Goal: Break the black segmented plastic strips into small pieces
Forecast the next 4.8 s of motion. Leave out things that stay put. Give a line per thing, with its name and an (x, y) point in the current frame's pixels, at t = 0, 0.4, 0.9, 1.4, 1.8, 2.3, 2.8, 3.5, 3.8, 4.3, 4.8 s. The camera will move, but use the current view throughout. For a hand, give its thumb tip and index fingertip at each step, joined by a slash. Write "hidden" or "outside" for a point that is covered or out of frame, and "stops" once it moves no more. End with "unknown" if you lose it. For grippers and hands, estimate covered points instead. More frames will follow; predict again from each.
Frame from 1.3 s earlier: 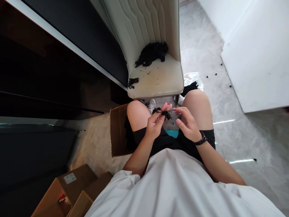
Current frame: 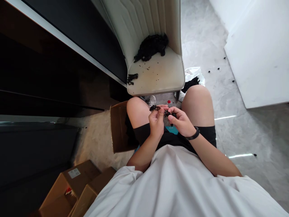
left hand: (162, 107)/(168, 109) (164, 107)/(168, 111) (163, 109)/(166, 111) (166, 112)/(165, 114) (167, 113)/(166, 117) (152, 112)/(158, 106) (164, 115)/(156, 97) (163, 113)/(163, 107) (163, 113)/(162, 109) (172, 119)/(164, 117) (166, 113)/(158, 115)
right hand: (167, 115)/(168, 114) (168, 122)/(168, 119) (168, 116)/(169, 113) (166, 118)/(167, 114) (177, 107)/(177, 108) (205, 108)/(214, 93) (176, 119)/(173, 110) (177, 119)/(173, 114) (171, 120)/(169, 112) (172, 113)/(170, 115) (170, 113)/(172, 118)

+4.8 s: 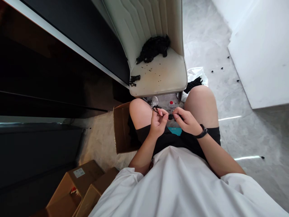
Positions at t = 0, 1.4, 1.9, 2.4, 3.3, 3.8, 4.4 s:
bunch of black segmented plastic strips: (166, 115) (164, 116) (165, 117) (166, 118) (164, 116) (160, 117) (159, 117)
left hand: (168, 115)/(160, 116) (174, 125)/(160, 116) (175, 129)/(165, 120) (174, 129)/(165, 121) (175, 128)/(162, 119) (173, 127)/(160, 119) (162, 116)/(165, 118)
right hand: (173, 115)/(175, 119) (171, 119)/(171, 121) (171, 121)/(177, 126) (172, 118)/(177, 125) (172, 116)/(174, 121) (173, 125)/(164, 122) (168, 128)/(163, 123)

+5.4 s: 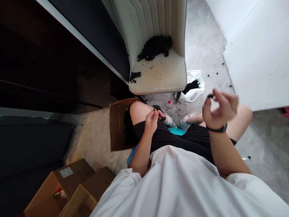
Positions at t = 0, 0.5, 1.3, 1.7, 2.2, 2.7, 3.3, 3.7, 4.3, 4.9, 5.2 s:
bunch of black segmented plastic strips: (159, 113) (167, 115) (166, 122) (165, 119) (171, 121) (171, 115) (171, 119) (171, 119) (182, 114) (170, 116) (166, 114)
left hand: (157, 110)/(162, 116) (161, 120)/(162, 128) (160, 115)/(163, 126) (164, 115)/(163, 120) (172, 126)/(171, 124) (165, 119)/(165, 116) (167, 115)/(165, 123) (170, 116)/(168, 124) (152, 107)/(154, 118) (164, 113)/(165, 104) (165, 114)/(167, 100)
right hand: (201, 103)/(210, 90) (176, 122)/(175, 123) (168, 123)/(167, 122) (174, 116)/(174, 121) (178, 117)/(176, 118) (185, 108)/(182, 110) (177, 115)/(172, 120) (173, 115)/(179, 122) (186, 107)/(186, 116) (180, 116)/(185, 121) (177, 114)/(177, 115)

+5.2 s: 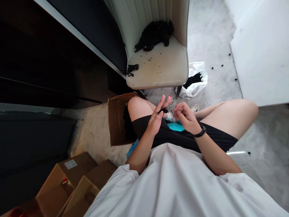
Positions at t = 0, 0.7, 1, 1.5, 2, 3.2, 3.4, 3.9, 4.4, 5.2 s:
bunch of black segmented plastic strips: (165, 111) (169, 113) (171, 118) (169, 119) (166, 118) (171, 117) (170, 116) (170, 120) (170, 118) (244, 82)
left hand: (163, 111)/(165, 96) (163, 113)/(167, 112) (169, 115)/(166, 121) (163, 113)/(167, 122) (174, 122)/(167, 122) (171, 116)/(170, 120) (171, 114)/(168, 121) (162, 114)/(162, 124) (170, 119)/(171, 114) (173, 117)/(169, 104)
right hand: (175, 111)/(176, 111) (171, 112)/(176, 117) (170, 117)/(173, 119) (169, 114)/(171, 120) (167, 114)/(172, 120) (172, 113)/(176, 121) (171, 113)/(176, 121) (174, 114)/(178, 123) (172, 118)/(170, 120) (228, 84)/(233, 79)

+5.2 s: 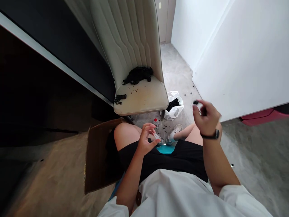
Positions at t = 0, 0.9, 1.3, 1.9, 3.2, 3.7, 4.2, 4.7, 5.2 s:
bunch of black segmented plastic strips: (201, 108) (172, 124) (164, 131) (163, 134) (158, 133) (157, 132) (158, 131) (159, 136) (157, 137)
left hand: (160, 139)/(155, 127) (158, 131)/(159, 132) (158, 129)/(159, 131) (159, 132)/(158, 135) (159, 133)/(157, 139) (161, 134)/(152, 132) (160, 132)/(150, 134) (158, 133)/(157, 141) unknown
right hand: (193, 110)/(195, 106) (169, 125)/(166, 121) (160, 133)/(157, 123) (158, 137)/(156, 128) (157, 133)/(163, 139) (159, 132)/(163, 138) (158, 132)/(163, 138) (159, 133)/(163, 140) (156, 135)/(162, 141)

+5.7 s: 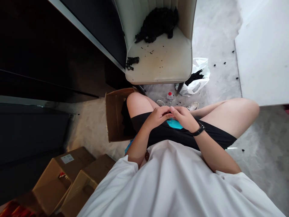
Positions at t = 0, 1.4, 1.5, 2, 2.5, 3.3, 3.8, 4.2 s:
bunch of black segmented plastic strips: (170, 113) (177, 120) (176, 123) (190, 118) (218, 107) (175, 110) (170, 113) (170, 113)
left hand: (175, 115)/(170, 117) (162, 105)/(160, 99) (169, 111)/(167, 105) (175, 125)/(171, 107) (169, 118)/(168, 109) (177, 114)/(172, 111) (172, 115)/(169, 113) (172, 114)/(169, 113)
right hand: (168, 108)/(175, 117) (177, 110)/(174, 115) (178, 110)/(176, 117) (193, 130)/(193, 128) (201, 89)/(202, 98) (179, 103)/(174, 109) (171, 108)/(176, 116) (171, 110)/(173, 119)

